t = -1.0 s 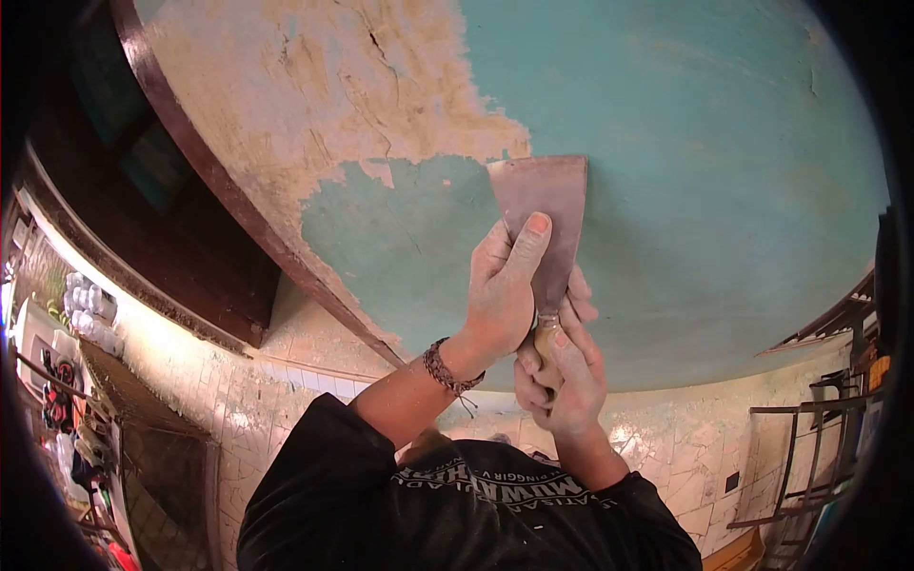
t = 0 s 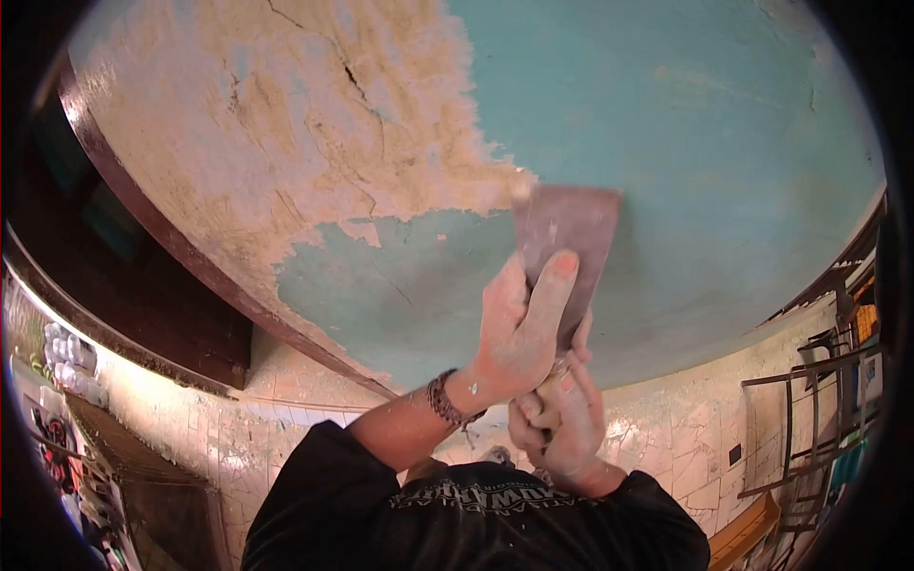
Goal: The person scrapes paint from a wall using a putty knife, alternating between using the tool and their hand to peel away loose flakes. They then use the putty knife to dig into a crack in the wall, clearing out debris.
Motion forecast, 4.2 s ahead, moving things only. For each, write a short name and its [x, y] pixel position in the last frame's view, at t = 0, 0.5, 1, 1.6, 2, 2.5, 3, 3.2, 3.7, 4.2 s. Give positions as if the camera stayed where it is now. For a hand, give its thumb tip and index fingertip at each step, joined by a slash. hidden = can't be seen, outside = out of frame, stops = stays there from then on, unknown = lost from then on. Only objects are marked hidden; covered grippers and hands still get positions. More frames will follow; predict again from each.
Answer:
metal putty knife: [563, 277] [580, 275] [577, 299] [588, 291] [571, 295] [576, 237] [548, 244] [549, 258] [538, 255] [521, 278]
left hand: [565, 248]/[565, 271] [593, 250]/[589, 263] [588, 270]/[585, 290] [605, 251]/[591, 287] [578, 254]/[574, 282] [586, 190]/[582, 237] [560, 193]/[556, 239] [559, 204]/[551, 254] [541, 205]/[537, 252] [524, 228]/[523, 265]
right hand: [567, 372]/[527, 357] [587, 373]/[543, 354] [588, 380]/[548, 366] [595, 374]/[555, 356] [576, 379]/[538, 361] [581, 352]/[532, 323] [558, 363]/[517, 341] [560, 377]/[516, 365] [544, 369]/[500, 338] [532, 374]/[496, 349]

